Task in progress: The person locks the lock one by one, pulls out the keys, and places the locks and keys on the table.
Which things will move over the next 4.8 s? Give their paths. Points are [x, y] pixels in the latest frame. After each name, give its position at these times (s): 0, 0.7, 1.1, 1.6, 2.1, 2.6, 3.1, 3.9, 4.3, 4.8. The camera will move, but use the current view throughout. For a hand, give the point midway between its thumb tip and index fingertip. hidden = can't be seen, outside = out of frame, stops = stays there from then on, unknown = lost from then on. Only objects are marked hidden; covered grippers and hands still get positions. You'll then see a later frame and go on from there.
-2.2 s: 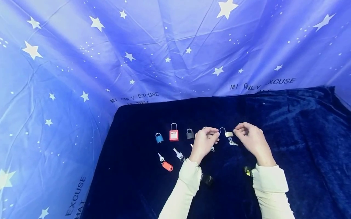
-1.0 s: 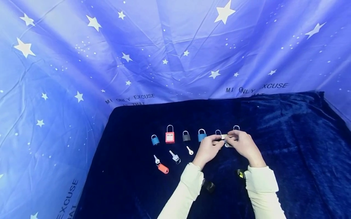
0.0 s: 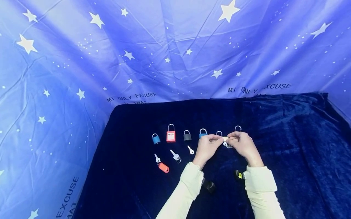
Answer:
small brass padlock: [225, 139] [225, 137] [223, 137] [224, 138] [223, 138] [221, 138] [219, 135] [217, 135] [219, 134] [220, 133]
left hand: [228, 139] [226, 136] [222, 134] [221, 133] [224, 134] [224, 134] [219, 130] [218, 131] [220, 130] [220, 130]
right hand: [232, 140] [233, 137] [231, 136] [232, 137] [231, 137] [227, 137] [222, 139] [222, 138] [225, 135] [227, 134]

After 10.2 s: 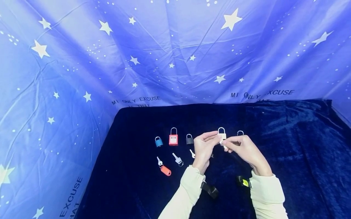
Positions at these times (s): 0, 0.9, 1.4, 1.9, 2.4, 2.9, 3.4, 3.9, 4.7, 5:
small brass padlock: [222, 135] [212, 129] [216, 130] [222, 133] [222, 137] stops
bunch of small silver keys: [222, 143] [220, 145] [225, 145] [227, 146] [226, 149] [224, 151] [224, 151] [224, 151] [231, 154] [231, 154]
left hand: [225, 135] [215, 130] [219, 130] [225, 133] [226, 136] [227, 139] [227, 139] [225, 139] [227, 136] [229, 136]
right hand: [227, 145] [226, 146] [230, 145] [232, 147] [232, 152] [231, 154] [231, 153] [233, 153] [239, 144] [247, 139]

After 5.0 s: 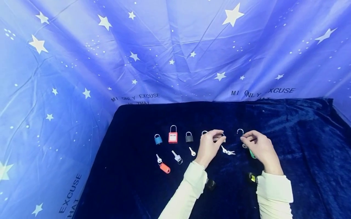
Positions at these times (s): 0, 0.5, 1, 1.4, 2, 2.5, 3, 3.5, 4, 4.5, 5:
left hand: [229, 135] [239, 136] [240, 137] [245, 139] [248, 142] [247, 143] [243, 140] [238, 135] [239, 133] [238, 132] [237, 130]
right hand: [247, 137] [255, 136] [257, 137] [255, 138] [253, 139] [253, 138] [251, 137] [252, 136] [251, 136] [248, 137] [247, 137]

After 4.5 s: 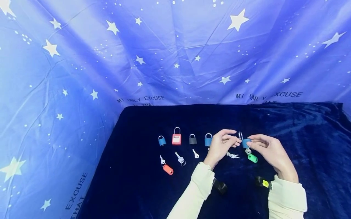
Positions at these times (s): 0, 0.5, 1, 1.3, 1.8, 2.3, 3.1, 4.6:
blue padlock: [246, 143] [243, 144] [240, 145] [238, 145] [239, 143] [239, 139] stops
key with green tag: [251, 156] [250, 157] [246, 158] [245, 158] [244, 155] [247, 152] [244, 149] [243, 149]
right hand: [252, 141] [251, 141] [248, 141] [245, 142] [244, 145] [245, 141] [243, 141] [244, 138]

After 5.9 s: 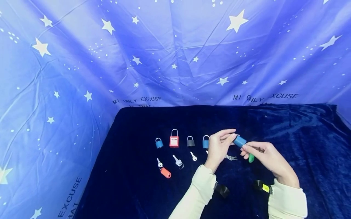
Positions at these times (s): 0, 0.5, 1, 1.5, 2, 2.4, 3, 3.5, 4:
blue padlock: [240, 141] [240, 138] [240, 137] [244, 139] [243, 136] [243, 136] [242, 135] [247, 138] [247, 142]
key with green tag: [251, 156] [252, 154] [255, 153] [256, 153] [256, 153] [258, 154] [266, 156] [259, 156] [255, 156]
left hand: [242, 133] [245, 139] [245, 139] [249, 138] [248, 136] [246, 135] [247, 135] [251, 138] [251, 140]
right hand: [248, 148] [249, 146] [253, 147] [254, 152] [255, 149] [258, 150] [265, 151] [259, 152] [262, 158]

